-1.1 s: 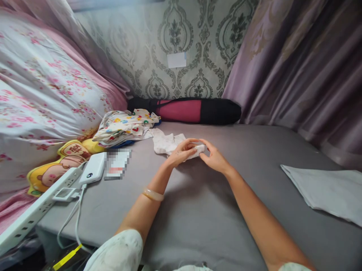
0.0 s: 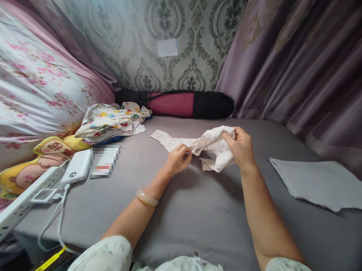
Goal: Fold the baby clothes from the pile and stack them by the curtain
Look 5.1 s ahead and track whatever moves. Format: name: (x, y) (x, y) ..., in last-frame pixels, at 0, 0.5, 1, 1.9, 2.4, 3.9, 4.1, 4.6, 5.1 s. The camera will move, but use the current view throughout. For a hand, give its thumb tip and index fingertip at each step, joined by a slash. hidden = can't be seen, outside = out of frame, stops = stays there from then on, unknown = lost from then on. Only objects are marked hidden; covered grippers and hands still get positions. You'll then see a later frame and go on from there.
pale pink printed long-sleeve baby shirt: (208, 146) (208, 145) (205, 154) (193, 156) (193, 157) (207, 115) (207, 127) (205, 138) (205, 126)
left hand: (192, 154)/(191, 154) (190, 151)/(190, 145) (176, 137)/(175, 140) (180, 149)/(176, 154) (183, 153)/(176, 156) (181, 98)/(177, 99) (180, 99)/(177, 100) (181, 108)/(178, 108) (179, 98)/(178, 99)
right hand: (223, 133)/(223, 132) (223, 133)/(223, 131) (229, 151)/(228, 151) (208, 154)/(206, 154) (212, 157)/(212, 156) (240, 96)/(239, 102) (238, 98)/(237, 104) (244, 113)/(240, 118) (252, 101)/(242, 105)

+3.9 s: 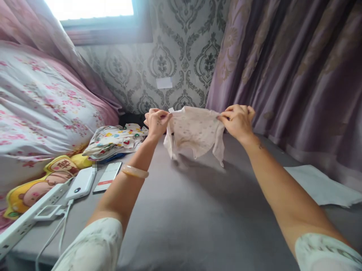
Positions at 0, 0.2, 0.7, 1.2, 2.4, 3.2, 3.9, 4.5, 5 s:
pale pink printed long-sleeve baby shirt: (195, 131) (196, 140) (193, 147) (193, 138) (196, 139) (197, 138) (192, 178) stops
left hand: (175, 119)/(172, 120) (174, 120)/(172, 121) (175, 126)/(173, 126) (173, 119)/(172, 120) (176, 116)/(174, 117) (172, 116)/(173, 117) (168, 136)/(170, 137) (175, 149)/(175, 151) (174, 148)/(175, 150)
right hand: (217, 117)/(217, 121) (215, 118)/(216, 122) (217, 128)/(218, 131) (220, 120)/(217, 123) (221, 117)/(221, 120) (222, 115)/(221, 118) (214, 135)/(214, 137) (205, 150)/(206, 150) (202, 149)/(203, 151)

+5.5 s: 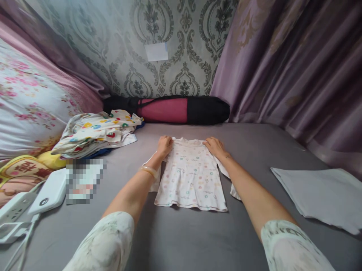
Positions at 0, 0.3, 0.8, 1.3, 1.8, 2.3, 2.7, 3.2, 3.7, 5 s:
left hand: (171, 141)/(172, 142) (173, 142)/(173, 141) (180, 140)/(178, 141) (178, 140)/(177, 140) (205, 152)/(208, 148) (211, 154)/(213, 151) (212, 154)/(213, 150) (213, 154)/(213, 151) (216, 156)/(215, 150) (220, 166)/(217, 163)
right hand: (204, 143)/(205, 143) (203, 142)/(203, 143) (198, 141)/(199, 140) (200, 141)/(201, 141) (241, 164)/(237, 166) (232, 179)/(236, 183) (227, 178)/(231, 180) (250, 161)/(252, 158) (256, 164)/(256, 159) (225, 153)/(218, 151)

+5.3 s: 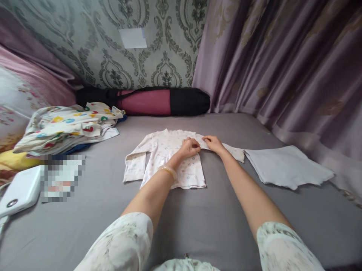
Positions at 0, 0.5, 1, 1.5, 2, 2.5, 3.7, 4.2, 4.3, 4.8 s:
left hand: (199, 148)/(200, 150) (198, 144)/(199, 138) (202, 147)/(198, 138) (200, 150)/(194, 143) (189, 163)/(184, 155) (170, 147)/(169, 144) (133, 164)/(130, 162) (116, 148)/(119, 140) (118, 148)/(118, 140) (106, 149)/(93, 151)
right hand: (206, 140)/(201, 139) (200, 142)/(199, 137) (212, 147)/(215, 142) (210, 145)/(211, 140) (182, 139)/(187, 133) (173, 140)/(178, 133) (157, 141)/(157, 134) (155, 141)/(156, 136) (154, 141)/(156, 136) unknown

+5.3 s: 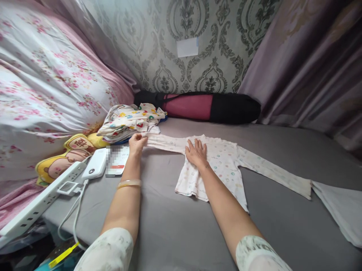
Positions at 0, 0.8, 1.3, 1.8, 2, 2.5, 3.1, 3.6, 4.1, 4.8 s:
left hand: (148, 139)/(146, 137) (174, 143)/(177, 140) (174, 145)/(172, 140) (162, 145)/(160, 140) (162, 146)/(161, 142) (182, 155)/(183, 153) (179, 150)/(182, 151) (182, 173)/(175, 176) (180, 176)/(173, 179) (193, 173)/(194, 170)
right hand: (187, 147)/(189, 140) (187, 147)/(189, 141) (187, 147)/(189, 141) (192, 143)/(192, 140) (197, 148)/(196, 142) (240, 178)/(240, 183) (241, 199)/(247, 205) (240, 202)/(248, 212) (244, 203)/(251, 212) (235, 180)/(233, 181)

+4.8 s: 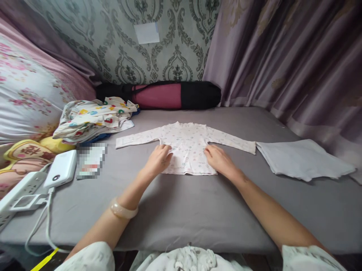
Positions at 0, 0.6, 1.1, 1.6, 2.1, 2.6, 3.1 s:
left hand: (170, 155)/(171, 152) (183, 153)/(178, 143) (189, 151)/(183, 143) unknown
right hand: (204, 152)/(204, 154) (184, 155)/(185, 145) (187, 136)/(188, 131) (185, 130)/(189, 125) (173, 132)/(174, 125) (170, 129)/(173, 124) (191, 129)/(196, 124)

